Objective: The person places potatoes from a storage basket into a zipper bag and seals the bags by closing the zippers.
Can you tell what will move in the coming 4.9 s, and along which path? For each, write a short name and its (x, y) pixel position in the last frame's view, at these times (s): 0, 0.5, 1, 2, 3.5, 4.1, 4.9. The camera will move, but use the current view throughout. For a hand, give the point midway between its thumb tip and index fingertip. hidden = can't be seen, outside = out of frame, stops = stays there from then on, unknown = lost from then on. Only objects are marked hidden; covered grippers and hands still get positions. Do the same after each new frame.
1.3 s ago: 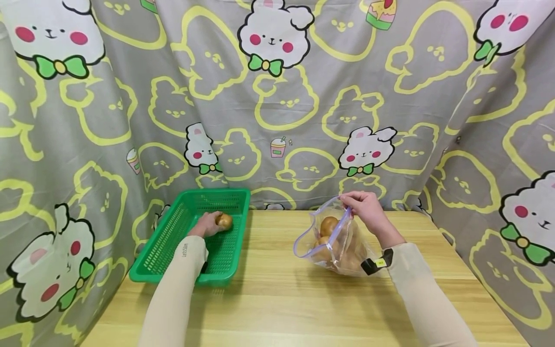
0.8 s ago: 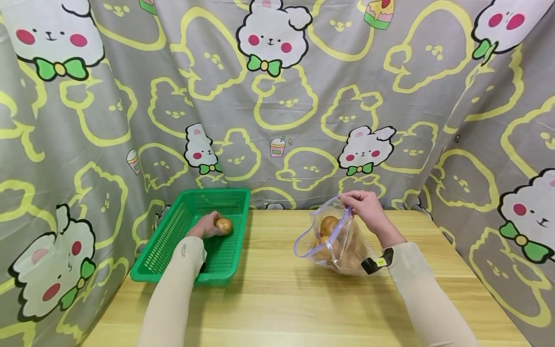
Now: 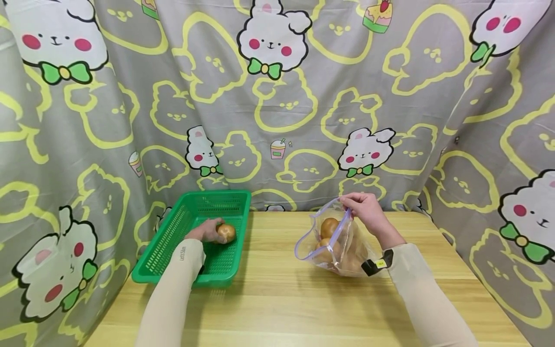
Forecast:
brown potato: (225, 233) (225, 235) (224, 233) (231, 217) (309, 225) (320, 229) (323, 229)
left hand: (226, 234) (225, 239) (224, 237) (236, 218) (307, 223) (320, 228) (324, 228)

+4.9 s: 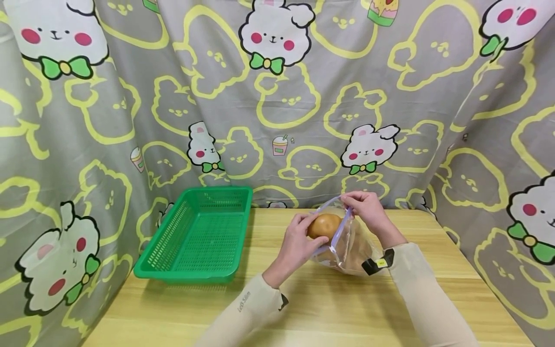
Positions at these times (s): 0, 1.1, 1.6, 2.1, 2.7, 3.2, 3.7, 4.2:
brown potato: (324, 227) (327, 226) (330, 227) (330, 229) (319, 226) (307, 219) (301, 218) (297, 219)
clear printed zipper bag of potatoes: (342, 242) (339, 242) (338, 241) (338, 239) (326, 236) (313, 231) (305, 225) (306, 224)
left hand: (325, 227) (317, 219) (317, 218) (312, 215) (295, 195) (284, 186) (272, 183) (264, 188)
right hand: (343, 198) (341, 198) (343, 199) (342, 201) (340, 209) (337, 220) (340, 232) (351, 216)

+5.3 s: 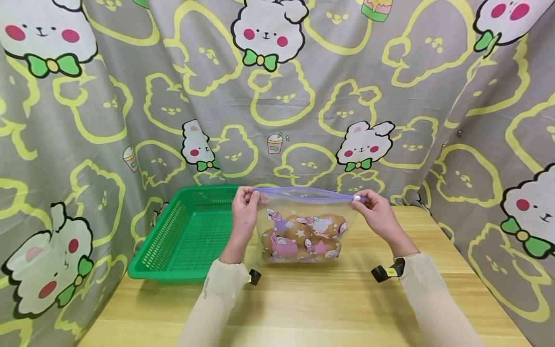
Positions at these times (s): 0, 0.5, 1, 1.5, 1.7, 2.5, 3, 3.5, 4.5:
left hand: (257, 193) (258, 196) (265, 200) (304, 200) (311, 200) (329, 199) (332, 196) (344, 191) (345, 193)
right hand: (354, 201) (357, 199) (355, 199) (354, 199) (354, 199) (352, 197) (356, 193) (356, 192) (361, 192)

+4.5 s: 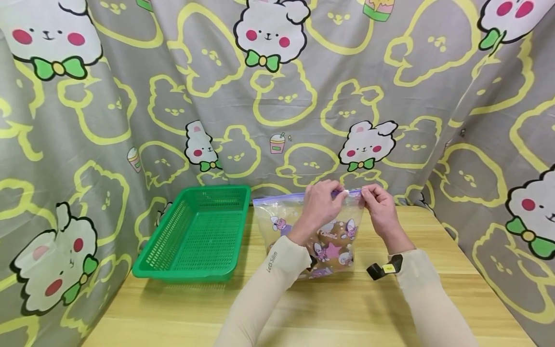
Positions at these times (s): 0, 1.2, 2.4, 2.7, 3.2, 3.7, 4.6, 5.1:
left hand: (348, 193) (346, 195) (309, 196) (298, 197) (285, 198) (275, 200) (269, 199) (275, 190)
right hand: (364, 191) (363, 193) (367, 195) (369, 195) (370, 196) (371, 197) (379, 198) (373, 190)

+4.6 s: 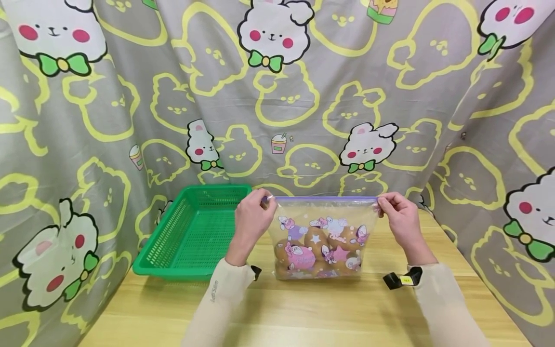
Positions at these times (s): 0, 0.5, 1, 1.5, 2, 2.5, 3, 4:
left hand: (272, 199) (277, 190) (282, 207) (287, 224) (287, 225) (290, 233) (291, 235) (289, 227)
right hand: (381, 200) (374, 192) (361, 200) (354, 209) (344, 219) (343, 224) (341, 227) (358, 222)

